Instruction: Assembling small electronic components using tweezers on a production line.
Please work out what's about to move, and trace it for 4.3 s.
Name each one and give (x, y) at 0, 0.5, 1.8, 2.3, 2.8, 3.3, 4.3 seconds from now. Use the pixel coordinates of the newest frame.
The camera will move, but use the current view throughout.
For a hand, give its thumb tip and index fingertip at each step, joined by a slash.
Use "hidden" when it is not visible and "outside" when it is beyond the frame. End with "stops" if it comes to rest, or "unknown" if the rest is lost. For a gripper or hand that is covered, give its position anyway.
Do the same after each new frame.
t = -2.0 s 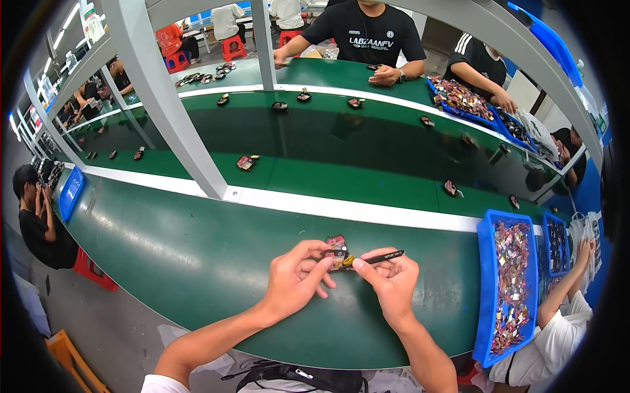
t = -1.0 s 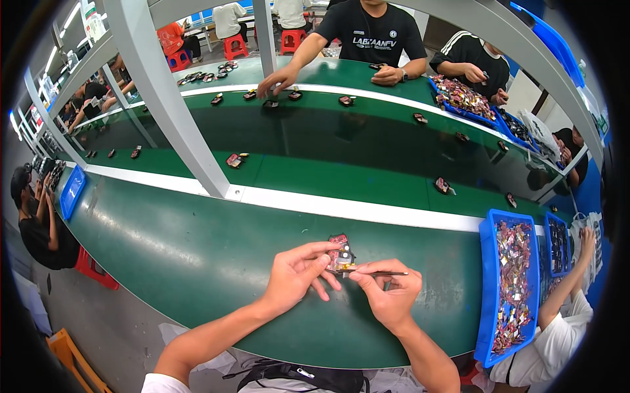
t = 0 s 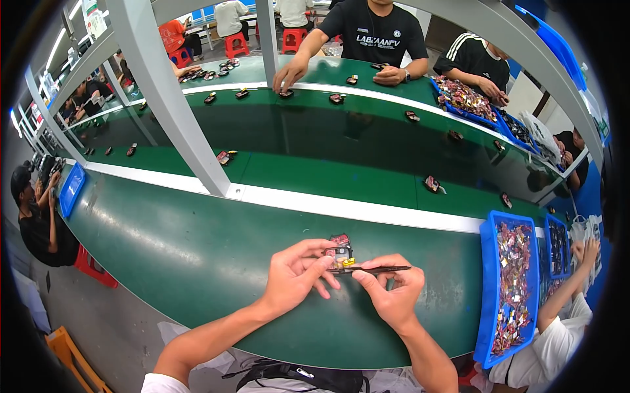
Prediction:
black tweezers: (379, 269) (373, 283) (374, 269) (376, 267) (377, 265) (386, 253) (371, 267)
small black electronic module: (341, 259) (341, 261) (309, 167) (282, 152) stops
small black electronic module: (340, 241) (340, 241) (340, 241) (340, 241) (333, 254) (330, 261) (336, 260)
left hand: (329, 260)/(334, 243) (333, 264)/(337, 246) (303, 167)/(300, 161) (333, 222)/(331, 219) (331, 240)/(321, 237) (323, 257)/(323, 253) (328, 261)/(330, 250)
right hand: (357, 270)/(365, 265) (352, 278)/(356, 276) (358, 264)/(366, 262) (360, 260)/(369, 258) (361, 260)/(371, 257) (369, 255)/(377, 249) (353, 269)/(362, 264)

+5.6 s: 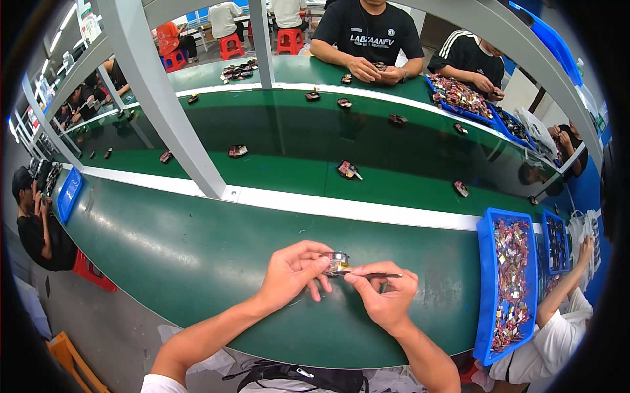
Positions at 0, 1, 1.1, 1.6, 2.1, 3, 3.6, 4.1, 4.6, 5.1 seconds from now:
black tweezers: (372, 275) (368, 277) (368, 279) (363, 286) (356, 290) (360, 267) (369, 258) (365, 266) (374, 260) (375, 259)
small black electronic module: (336, 263) (333, 263) (333, 264) (334, 265) (336, 268) (240, 159) stops
small black electronic module: (348, 170) (348, 170) (348, 170) (348, 170) (348, 170) (300, 162) (324, 240) (327, 266) (333, 268) (336, 268)
left hand: (326, 260)/(333, 253) (324, 261)/(329, 250) (324, 261)/(330, 251) (326, 264)/(330, 254) (325, 266)/(326, 257) (295, 155)/(287, 157) (310, 227)/(310, 221) (323, 256)/(324, 249) (329, 263)/(332, 253) (328, 262)/(331, 252)
right hand: (349, 273)/(357, 271) (346, 276)/(354, 270) (346, 277)/(353, 272) (346, 280)/(347, 282) (340, 282)/(338, 284) (345, 265)/(352, 262) (353, 262)/(360, 257) (348, 268)/(357, 261) (355, 263)/(360, 259) (354, 264)/(359, 259)

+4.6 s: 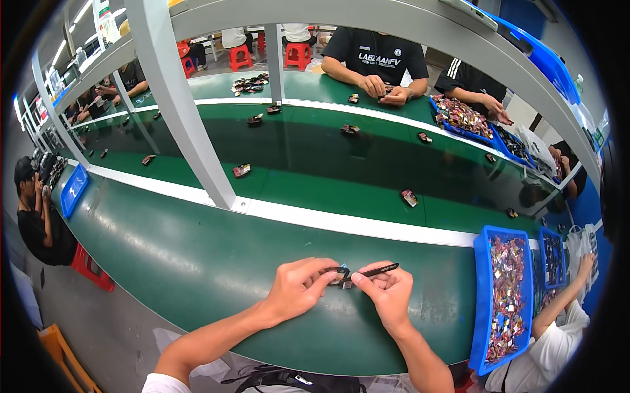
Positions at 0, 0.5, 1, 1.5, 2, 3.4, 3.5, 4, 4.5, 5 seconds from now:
black tweezers: (374, 272) (375, 272) (372, 286) (370, 289) (370, 285) (356, 292) (362, 288) (364, 279) (362, 278) (370, 269)
small black electronic module: (338, 277) (342, 277) (344, 275) (342, 272) (337, 273) (336, 274) (337, 267) (292, 151) (274, 177) (274, 177)
small black electronic module: (408, 197) (408, 197) (408, 197) (408, 197) (408, 197) (408, 197) (408, 197) (408, 197) (367, 198) (352, 280)
left hand: (332, 274)/(335, 265) (331, 273)/(334, 264) (330, 269)/(337, 263) (330, 267)/(335, 260) (327, 266)/(333, 260) (328, 263)/(328, 256) (325, 254)/(324, 248) (300, 163)/(295, 155) (341, 185)/(338, 183) (325, 258)/(327, 254)
right hand: (356, 275)/(361, 271) (356, 276)/(360, 271) (352, 283)/(358, 282) (349, 284)/(356, 284) (350, 284)/(359, 280) (344, 286)/(348, 286) (348, 282)/(353, 282) (349, 276)/(356, 273) (347, 277)/(355, 274) (355, 272)/(361, 267)

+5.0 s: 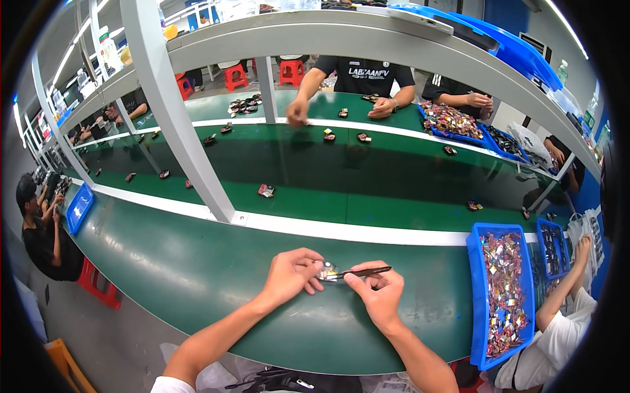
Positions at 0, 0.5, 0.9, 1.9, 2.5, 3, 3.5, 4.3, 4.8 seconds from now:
black tweezers: (362, 272) (365, 277) (365, 276) (368, 274) (371, 276) (369, 286) (369, 284) (360, 296) (353, 299)
left hand: (321, 264)/(322, 261) (325, 273)/(324, 268) (326, 273)/(326, 269) (329, 276)/(329, 269) (328, 272)/(330, 270) (328, 273)/(330, 267) (327, 274)/(329, 266) (330, 276)/(333, 270) (330, 279)/(331, 271)
right hand: (348, 275)/(354, 271) (349, 279)/(354, 276) (348, 279)/(355, 275) (351, 276)/(355, 273) (351, 280)/(356, 276) (348, 285)/(354, 283) (348, 284)/(355, 279) (344, 290)/(346, 291) (342, 293)/(340, 294)

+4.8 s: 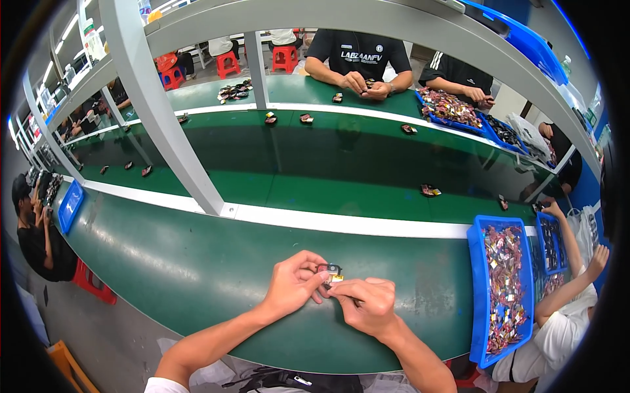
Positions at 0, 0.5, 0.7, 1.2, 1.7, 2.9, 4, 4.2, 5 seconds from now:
black tweezers: (349, 296) (354, 279) stops
small black electronic module: (331, 276) (308, 187) (302, 188) (237, 180) stops
left hand: (325, 273)/(326, 265) (306, 187)/(303, 185) (292, 185)/(286, 178) (331, 280)/(338, 269) (330, 278)/(333, 274) (329, 279)/(335, 269) (330, 277)/(331, 273) stops
right hand: (338, 289)/(336, 291) (342, 276)/(348, 274) (336, 278)/(343, 276) (338, 279)/(345, 275) stops

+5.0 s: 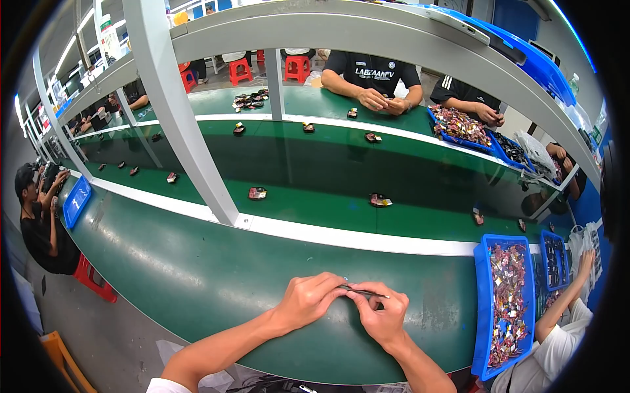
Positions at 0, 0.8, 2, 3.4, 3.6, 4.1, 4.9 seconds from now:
black tweezers: (362, 292) (373, 283) (380, 283) (378, 283) (378, 282) (380, 290) (378, 297)
small black electronic module: (380, 200) (380, 200) (338, 281) (345, 282) (345, 281) (346, 287) (345, 287)
left hand: (342, 289)/(342, 282) (341, 241)/(340, 231) (327, 272)/(326, 267) (338, 282)/(338, 274) stops
right hand: (352, 291)/(356, 286) (361, 282)/(364, 280) (358, 286)/(363, 282) (358, 288)/(364, 282) (360, 286)/(365, 281) (359, 291)/(363, 290) (355, 295)/(361, 293)

